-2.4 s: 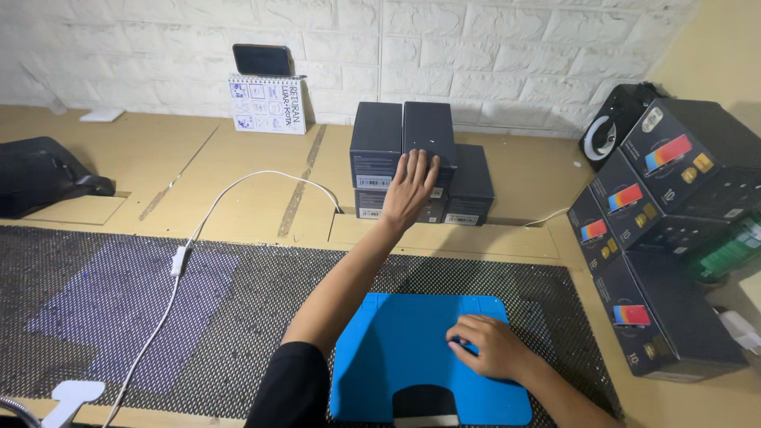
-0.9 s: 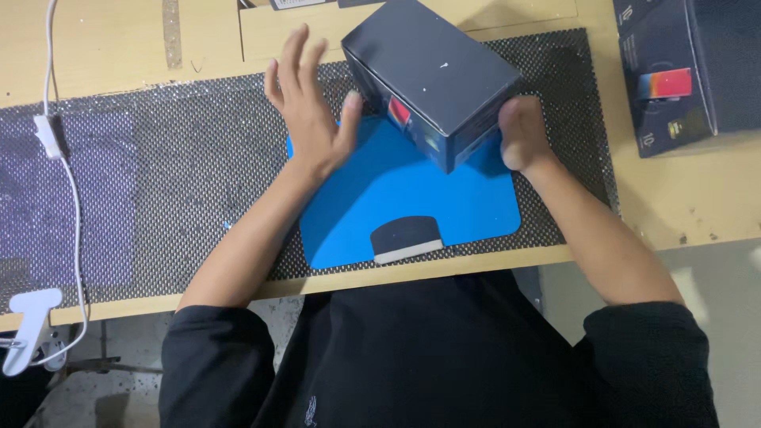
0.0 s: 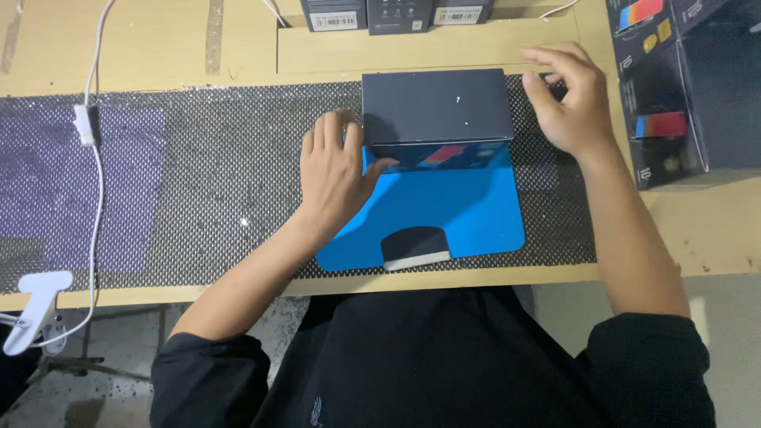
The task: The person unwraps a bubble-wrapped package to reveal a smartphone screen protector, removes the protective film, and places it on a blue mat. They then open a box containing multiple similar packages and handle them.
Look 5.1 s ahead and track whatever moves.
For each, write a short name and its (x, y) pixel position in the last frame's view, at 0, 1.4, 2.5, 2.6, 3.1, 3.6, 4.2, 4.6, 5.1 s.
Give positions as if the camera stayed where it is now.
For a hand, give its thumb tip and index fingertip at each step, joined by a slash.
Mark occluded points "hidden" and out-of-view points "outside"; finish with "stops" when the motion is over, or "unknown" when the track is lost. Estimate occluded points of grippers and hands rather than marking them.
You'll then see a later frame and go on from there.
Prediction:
dark cardboard box with white interior: (436, 117) (414, 124) (435, 112) (435, 115) (437, 121) (436, 125) (441, 125) (432, 125) (441, 125)
stack of dark bubble-wrap packages: hidden hidden (425, 101) (425, 101) (425, 101) (425, 101) (425, 101) (425, 101) (442, 116)
left hand: (403, 165)/(356, 148) (475, 191)/(439, 179) (446, 190)/(443, 157) (436, 186)/(432, 149) (355, 115)/(332, 133) (370, 114)/(349, 138) (367, 111)/(356, 101) (362, 67)/(398, 68) (349, 64)/(390, 95)
right hand: (523, 84)/(517, 63) (455, 150)/(428, 79) (492, 2)/outside (488, 4)/outside (458, 67)/(463, 85) (456, 95)/(454, 59) (489, 119)/(490, 70) (465, 125)/(442, 111) (456, 108)/(455, 69)

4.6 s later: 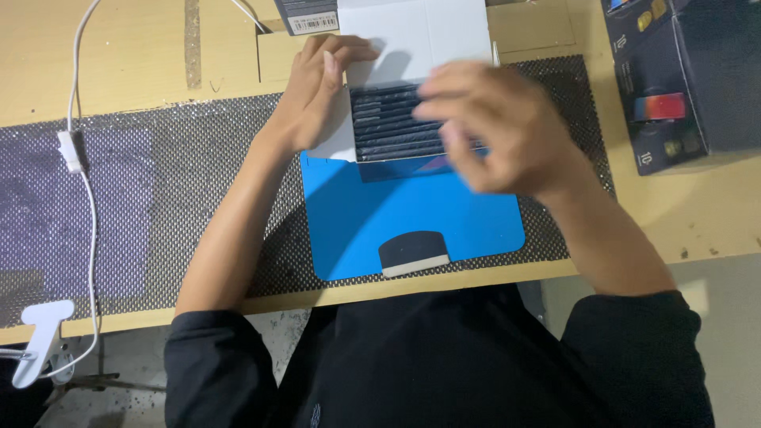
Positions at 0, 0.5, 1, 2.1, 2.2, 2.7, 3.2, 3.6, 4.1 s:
dark cardboard box with white interior: (419, 126) (428, 124) (428, 124) (421, 130) (421, 129) (509, 70) (529, 84) (464, 86) (433, 91)
stack of dark bubble-wrap packages: (398, 121) (426, 121) (431, 117) (394, 131) (391, 133) hidden hidden hidden hidden
left hand: (339, 73)/(380, 68) (328, 69)/(374, 96) (332, 70)/(366, 106) (260, 94)/(302, 93) (259, 96)/(300, 99) (355, 122)/(357, 123) (445, 220)/(419, 160) (429, 189)/(382, 154) (436, 208)/(342, 126)
right hand: (451, 127)/(426, 114) (443, 105)/(439, 64) (497, 49)/(458, 75) (411, 181)/(397, 77) (415, 185)/(399, 82) (531, 92)/(540, 22) (614, 87)/(577, 35) (543, 79)/(494, 66) (494, 101)/(453, 94)

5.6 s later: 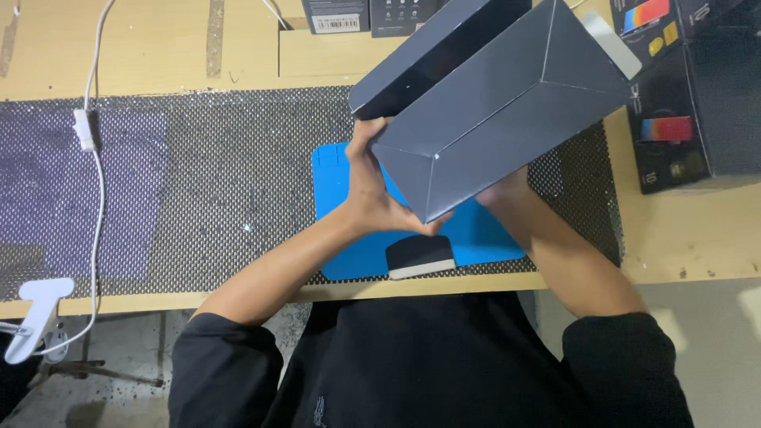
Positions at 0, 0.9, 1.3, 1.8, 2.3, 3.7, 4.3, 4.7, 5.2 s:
dark cardboard box with white interior: (499, 113) (478, 92) (473, 89) (483, 92) (455, 88) (355, 72) (400, 60) (383, 70) (178, 89)
stack of dark bubble-wrap packages: hidden hidden hidden hidden hidden (497, 101) (564, 73) (550, 74) (547, 77)
left hand: (453, 226)/(383, 130) (455, 205)/(380, 108) (450, 199)/(373, 104) (455, 214)/(372, 114) (428, 182)/(339, 93) (286, 107)/(362, 88) (386, 143)/(396, 91) (386, 133)/(388, 131) (258, 65)/(260, 24)
right hand: (509, 130)/(483, 129) (540, 166)/(514, 154) (530, 135)/(499, 114) (533, 132)/(499, 101) (530, 123)/(469, 101) (549, 101)/(514, 82) (610, 81)/(573, 57) (601, 80)/(562, 53) (601, 77)/(545, 55)

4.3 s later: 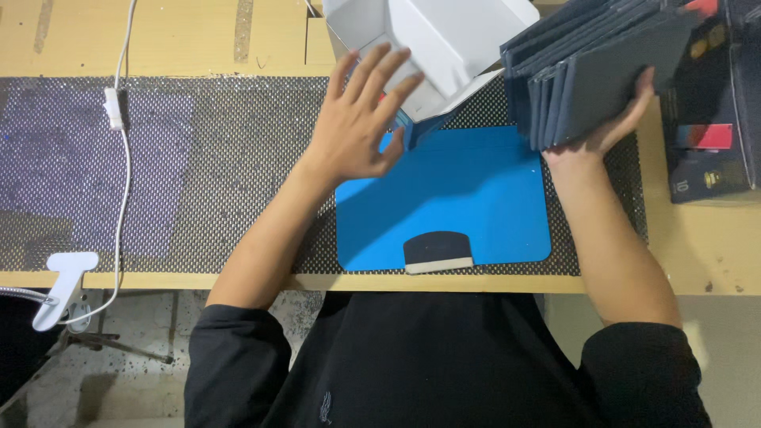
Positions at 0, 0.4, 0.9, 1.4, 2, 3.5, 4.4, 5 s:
dark cardboard box with white interior: (428, 53) (409, 63) (209, 73) (218, 61) stops
stack of dark bubble-wrap packages: (594, 74) (580, 73) (581, 76) (532, 89) (487, 130) (483, 128) (441, 69) (445, 76)
dark bubble-wrap pouch: hidden hidden hidden hidden (492, 179) (482, 173) (440, 49) (448, 56)
left hand: (408, 137)/(421, 84) (407, 127)/(410, 125) (286, 53)/(291, 11) (382, 91)/(365, 67) (466, 213)/(428, 106) (468, 200)/(425, 100) (455, 125)/(423, 67) (419, 75)/(412, 109)
right hand: (644, 83)/(605, 57) (633, 82)/(594, 53) (635, 78)/(575, 54) (575, 86)/(533, 74) (471, 195)/(471, 146) (460, 215)/(452, 157) (469, 115)/(460, 101) (468, 91)/(488, 136)

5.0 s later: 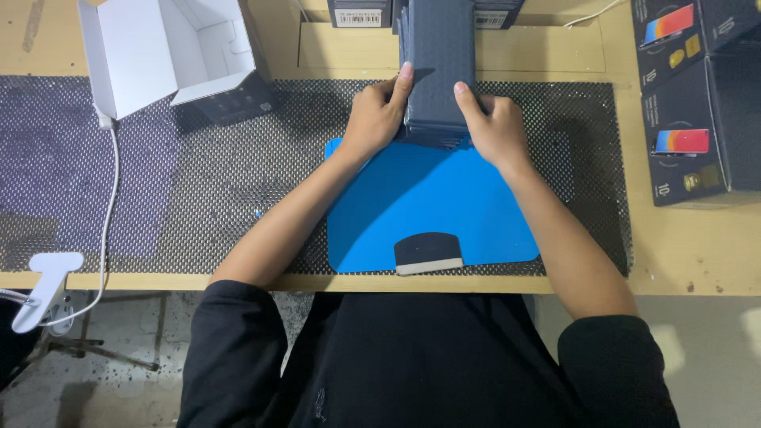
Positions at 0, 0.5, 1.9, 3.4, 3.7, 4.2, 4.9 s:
dark bubble-wrap pouch: (440, 59) (483, 70) (432, 185) (390, 141) (386, 133) (382, 129) (383, 127)
left hand: (411, 77)/(404, 111) (422, 131)/(411, 96) (440, 230)/(464, 149) (386, 167)/(432, 136) (391, 130)/(433, 126) (383, 134)/(423, 110) (387, 135)/(416, 113)
right hand: (459, 95)/(479, 138) (516, 96)/(524, 128) (478, 172)/(484, 173) (459, 153)/(469, 160) (456, 158)/(471, 159) (465, 181)/(469, 160) (446, 166)/(448, 172)

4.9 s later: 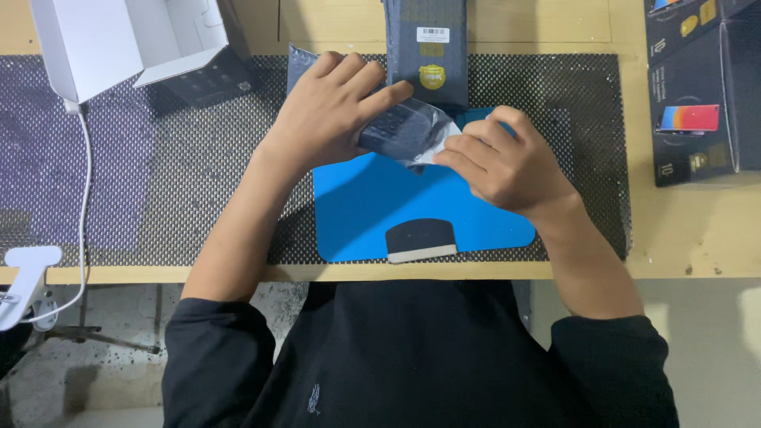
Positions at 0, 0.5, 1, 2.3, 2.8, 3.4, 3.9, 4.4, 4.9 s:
dark bubble-wrap pouch: (371, 111) (365, 111) (372, 112) (383, 117) (408, 126) (410, 119) (397, 112) (392, 110) (387, 97)
smartphone screen with orange flex cable: hidden hidden hidden hidden hidden (481, 104) (489, 102) (484, 105) (585, 56)
left hand: (375, 119)/(406, 94) (369, 121)/(405, 80) (373, 120)/(406, 88) (411, 171)/(398, 77) (399, 137)/(425, 88) (404, 151)/(420, 87) (419, 142)/(413, 85) (421, 136)/(410, 77) (419, 138)/(401, 68)
right hand: (439, 153)/(442, 159) (433, 156)/(417, 155) (419, 163)/(429, 165) (459, 155)/(450, 151) (469, 127)/(476, 126) (496, 115)/(499, 122) (498, 133)/(502, 126) (505, 138)/(496, 136) (682, 59)/(664, 46)

